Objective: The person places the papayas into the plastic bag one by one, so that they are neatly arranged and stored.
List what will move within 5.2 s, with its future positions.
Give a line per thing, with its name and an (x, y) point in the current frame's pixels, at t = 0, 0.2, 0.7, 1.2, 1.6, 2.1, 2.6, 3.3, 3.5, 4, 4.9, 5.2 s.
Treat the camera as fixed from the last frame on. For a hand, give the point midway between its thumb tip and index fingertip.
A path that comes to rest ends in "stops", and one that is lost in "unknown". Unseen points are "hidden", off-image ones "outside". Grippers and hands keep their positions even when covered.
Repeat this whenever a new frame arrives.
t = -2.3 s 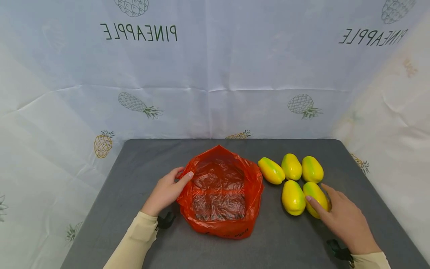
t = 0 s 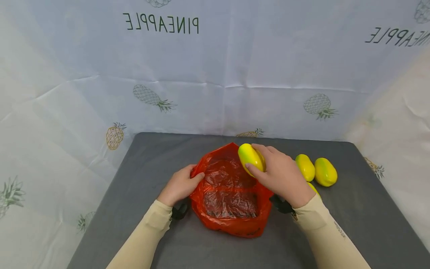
yellow papaya: (251, 159) (237, 162) (220, 166) (218, 167) (217, 167) (218, 169) stops
yellow papaya: (314, 190) (314, 190) (314, 190) (314, 190) (314, 190) (314, 190) (314, 190) (312, 199) stops
right hand: (251, 157) (235, 160) (218, 166) (216, 167) (216, 167) (218, 166) (255, 170) (310, 191) (312, 193) (313, 193) (311, 196) (311, 196)

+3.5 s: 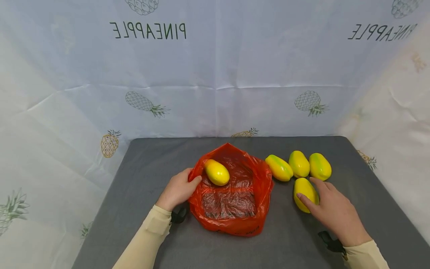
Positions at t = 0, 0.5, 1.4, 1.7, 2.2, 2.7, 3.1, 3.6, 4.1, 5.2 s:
yellow papaya: (306, 195) (304, 195) (304, 196) (305, 196) (304, 189) (286, 173) (261, 168) (228, 179) (214, 191) (211, 198)
right hand: (306, 189) (307, 189) (305, 192) (305, 192) (304, 185) (286, 170) (260, 165) (225, 177) (211, 191) (207, 200)

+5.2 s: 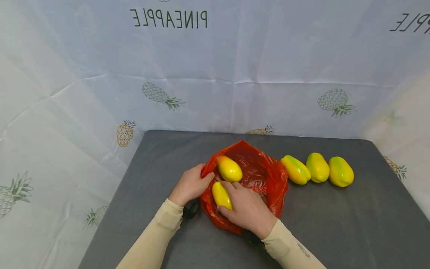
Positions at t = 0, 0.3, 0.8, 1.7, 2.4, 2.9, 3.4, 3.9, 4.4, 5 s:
yellow papaya: (341, 171) (341, 171) (341, 171) (346, 171) (342, 171) (342, 171) (348, 166) (339, 159) (304, 156) (276, 163)
left hand: (211, 173) (211, 173) (209, 174) (204, 186) (206, 186) (207, 187) stops
right hand: (219, 198) (219, 198) (232, 192) (344, 169) (344, 166) (345, 167) (352, 163) (339, 156) (303, 156) (275, 162)

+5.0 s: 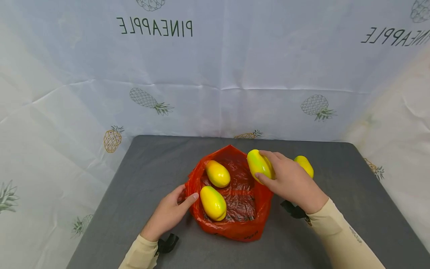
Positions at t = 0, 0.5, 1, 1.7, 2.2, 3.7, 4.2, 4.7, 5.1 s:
yellow papaya: (260, 166) (243, 171) (236, 170) (231, 169) (231, 170) (238, 171) stops
right hand: (259, 165) (242, 170) (234, 170) (230, 170) (229, 171) (305, 161) (307, 163) stops

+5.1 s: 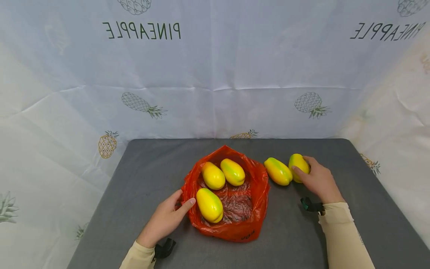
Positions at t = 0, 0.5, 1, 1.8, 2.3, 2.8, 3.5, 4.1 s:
yellow papaya: (299, 167) (302, 167) (310, 165) (287, 161) (250, 170) (235, 194) (233, 206) (234, 211)
right hand: (301, 163) (305, 162) (313, 160) (287, 158) (248, 169) (232, 194) (230, 210) (234, 215)

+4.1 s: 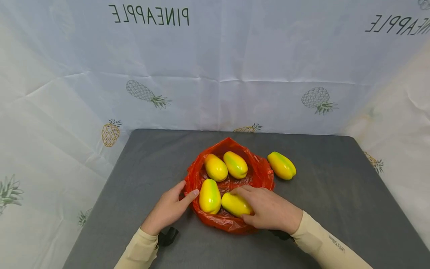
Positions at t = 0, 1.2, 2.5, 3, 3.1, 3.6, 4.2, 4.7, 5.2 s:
yellow papaya: (282, 165) (282, 165) (281, 163) (281, 163) (281, 163) (280, 163) (283, 159) (275, 161) (258, 162)
right hand: (236, 209) (250, 171) (278, 160) (278, 161) (278, 161) (278, 162) (280, 159) (271, 160) (252, 161)

